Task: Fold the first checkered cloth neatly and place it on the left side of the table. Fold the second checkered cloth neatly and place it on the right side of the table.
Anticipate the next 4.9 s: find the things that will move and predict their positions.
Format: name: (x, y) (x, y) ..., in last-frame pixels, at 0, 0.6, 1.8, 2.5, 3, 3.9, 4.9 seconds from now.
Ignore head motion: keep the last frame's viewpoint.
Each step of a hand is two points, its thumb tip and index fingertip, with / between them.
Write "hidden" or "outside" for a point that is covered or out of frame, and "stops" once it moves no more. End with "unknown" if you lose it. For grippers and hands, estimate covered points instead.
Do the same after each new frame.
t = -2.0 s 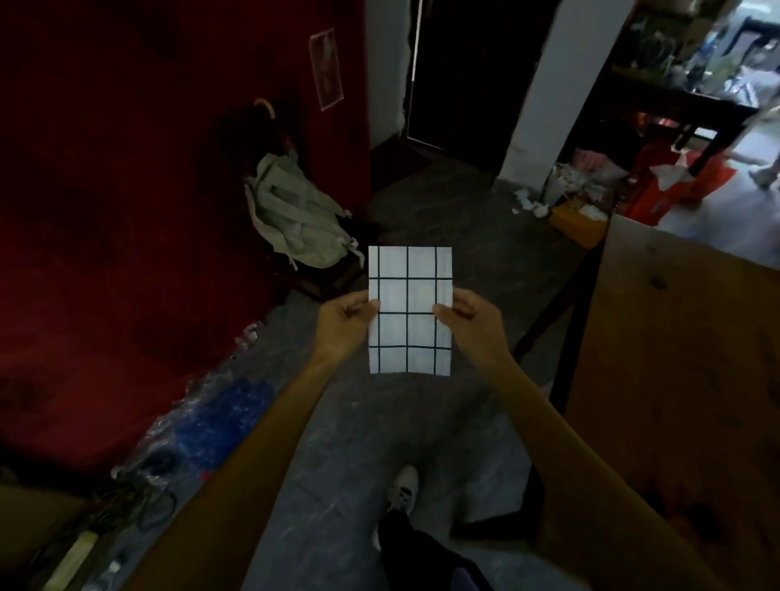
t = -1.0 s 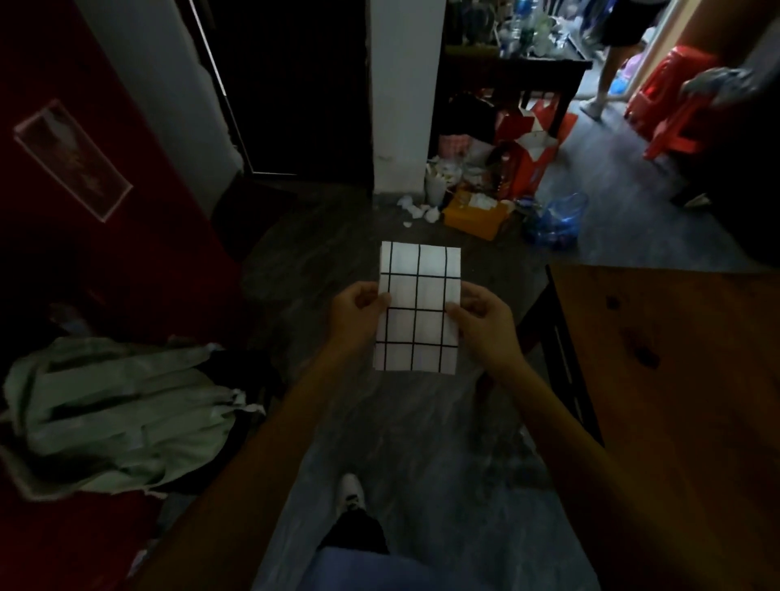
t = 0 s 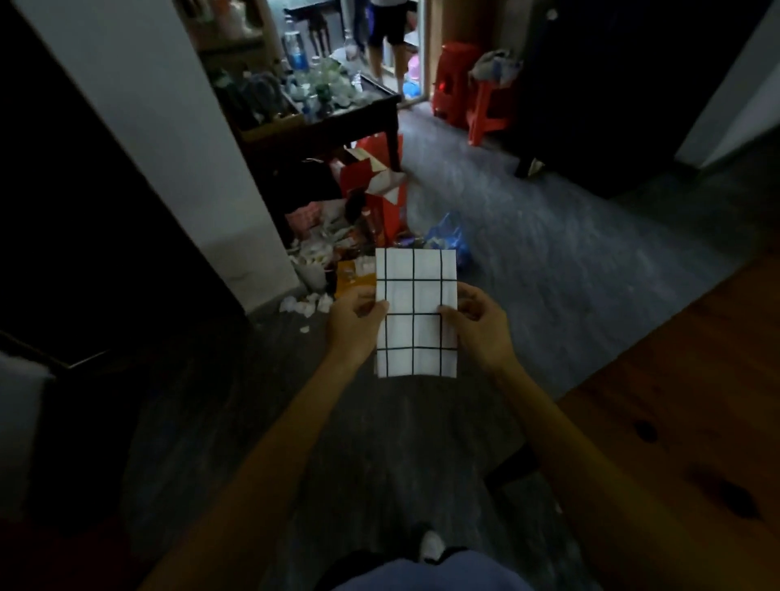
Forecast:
small folded white checkered cloth: (416, 312) (481, 220) (752, 351) (724, 379) stops
left hand: (383, 301)/(382, 291) (461, 197)/(466, 190) (775, 319)/outside (761, 347)/(769, 354) outside outside unknown
right hand: (444, 307)/(450, 285) (500, 212)/(515, 201) (775, 362)/outside (732, 396)/(748, 432) outside outside unknown

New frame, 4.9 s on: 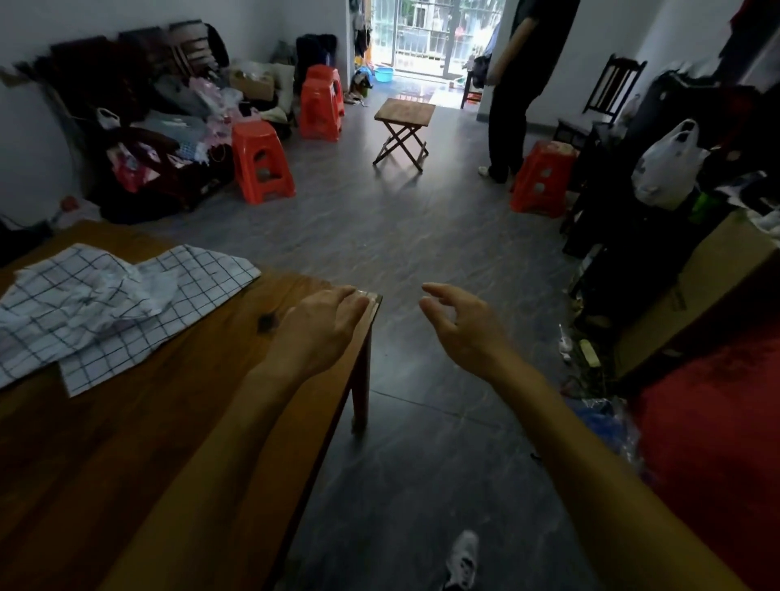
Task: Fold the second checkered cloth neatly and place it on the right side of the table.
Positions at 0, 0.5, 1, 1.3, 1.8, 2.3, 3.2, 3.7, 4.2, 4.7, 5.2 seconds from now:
white checkered cloth: (91, 296) (91, 296) (91, 296) (91, 296) (91, 296) (91, 296) (91, 296) (104, 308) (100, 305) (102, 273) (125, 242)
left hand: (362, 294)/(355, 283) (421, 202)/(397, 201) (380, 163)/(363, 175) (330, 147)/(317, 153) (281, 131)/(267, 141) (240, 146)/(226, 157) (148, 250)/(134, 264) (154, 291)/(135, 304) (120, 284)/(114, 290) (103, 241)/(85, 243) (89, 188)/(82, 192)
right hand: (422, 297)/(426, 277) (469, 197)/(463, 188) (414, 165)/(408, 162) (363, 136)/(357, 137) (299, 126)/(290, 131) (235, 132)/(224, 138) (139, 226)/(124, 236) (136, 265)/(107, 275) (131, 274)/(88, 278) (53, 218)/(63, 225) (84, 193)/(69, 195)

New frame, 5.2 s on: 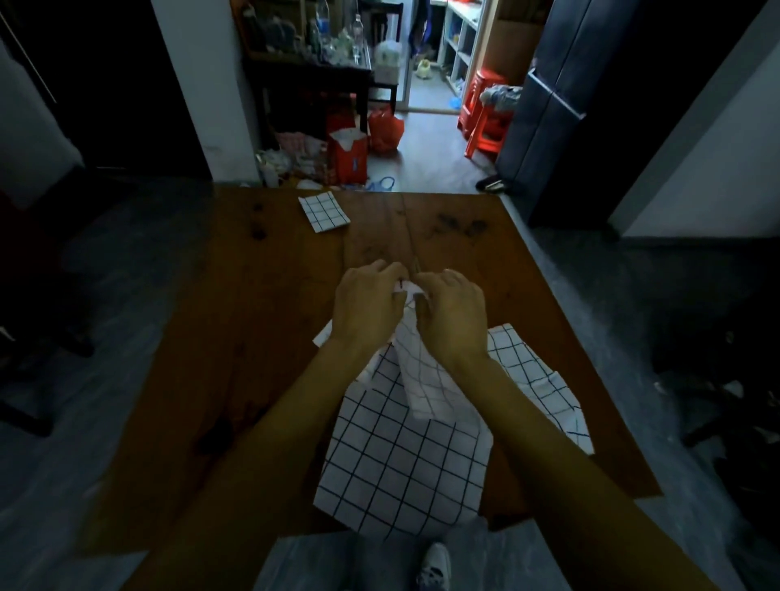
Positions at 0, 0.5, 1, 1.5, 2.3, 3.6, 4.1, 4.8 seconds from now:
white checkered cloth: (414, 353) (402, 355) (426, 346) (432, 330) (407, 305) (396, 328) (395, 340) (393, 344)
left hand: (401, 287)/(402, 281) (384, 248)/(379, 234) (387, 247)/(394, 251) (395, 218)/(393, 220) (364, 223)/(369, 221) (374, 311)/(372, 301) (410, 311)/(398, 289) (405, 299)/(404, 301)
right hand: (418, 295)/(415, 278) (416, 263)/(437, 216) (516, 235)/(532, 225) (535, 241)/(529, 232) (460, 231)/(462, 233) (424, 307)/(426, 298) (430, 310)/(439, 296) (432, 309)/(435, 299)

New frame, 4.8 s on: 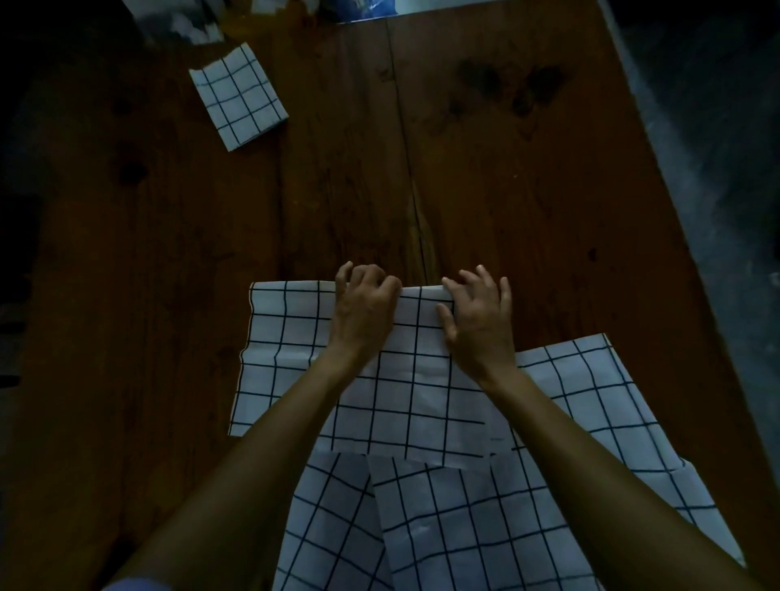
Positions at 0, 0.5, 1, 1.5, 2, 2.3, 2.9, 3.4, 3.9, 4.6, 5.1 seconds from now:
white checkered cloth: (378, 370) (380, 367) (374, 362) (373, 364) (373, 366) (373, 365) (373, 362) (375, 362) (373, 367) (224, 477) outside
left hand: (391, 291)/(392, 290) (384, 284)/(374, 285) (365, 303)/(344, 265) (359, 306)/(336, 266) (326, 310)/(297, 273) (329, 319)/(299, 281) (315, 317)/(287, 281) (347, 297)/(336, 268) (344, 291)/(354, 290) (111, 374)/(118, 305) outside/(152, 562)
right hand: (442, 305)/(449, 279) (433, 271)/(435, 281) (385, 308)/(381, 274) (373, 313)/(367, 276) (402, 309)/(407, 271) (385, 316)/(397, 276) (397, 311)/(408, 272) (382, 305)/(389, 269) (364, 289)/(365, 281) (212, 384)/(260, 454) outside

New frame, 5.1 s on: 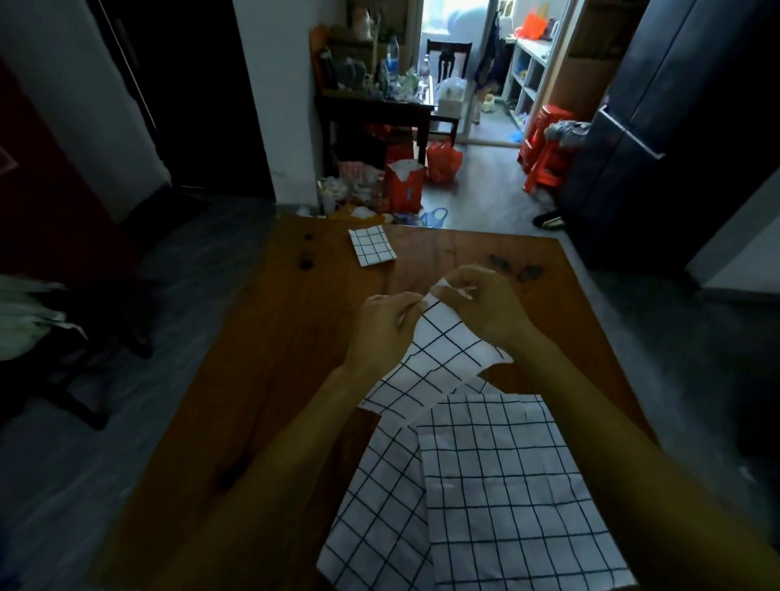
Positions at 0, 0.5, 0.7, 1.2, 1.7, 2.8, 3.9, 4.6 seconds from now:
white checkered cloth: (433, 351) (455, 355) (457, 340) (468, 343) (479, 325) (490, 311) (496, 320) (504, 337)
left hand: (422, 299)/(427, 303) (438, 315)/(442, 320) (420, 324)/(425, 326) (458, 296)/(459, 291) (428, 324)/(434, 325) (444, 323)/(449, 339) (485, 291)/(498, 289) (501, 282)/(504, 290)
right hand: (433, 288)/(440, 297) (454, 284)/(454, 295) (471, 263)/(468, 271) (459, 278)/(453, 287) (499, 253)/(500, 247) (520, 244)/(519, 235) (528, 267)/(515, 279) (512, 292)/(506, 303)

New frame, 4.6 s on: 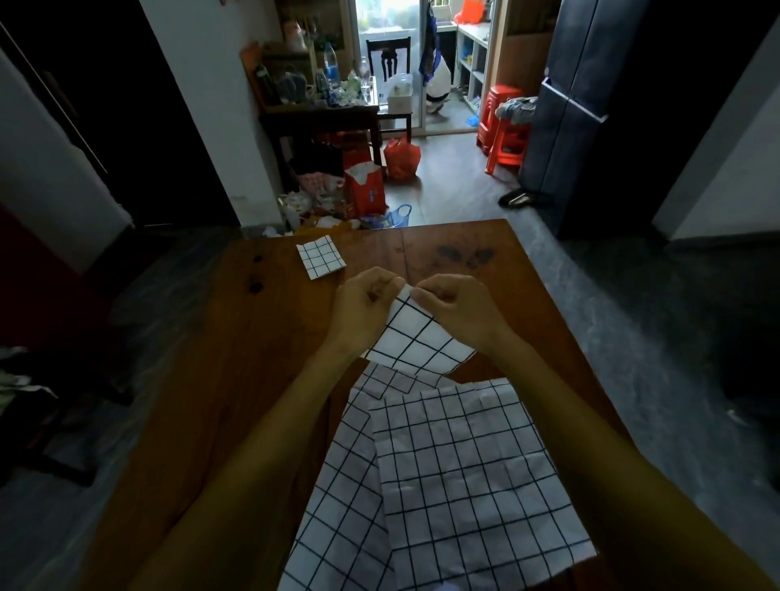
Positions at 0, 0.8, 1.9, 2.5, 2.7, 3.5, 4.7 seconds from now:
white checkered cloth: (412, 335) (408, 320) (419, 347) (418, 344) (405, 351) (395, 352) (387, 353)
left hand: (400, 281)/(403, 289) (373, 259)/(378, 270) (401, 288)/(408, 297) (383, 314)/(380, 311) (382, 316)/(378, 313) (362, 316)/(366, 320) (351, 286)/(357, 296)
right hand: (413, 289)/(411, 301) (452, 325)/(451, 327) (440, 332)/(441, 316) (449, 321)/(439, 320) (446, 318)/(438, 328) (436, 309)/(424, 311) (408, 338)/(407, 345)

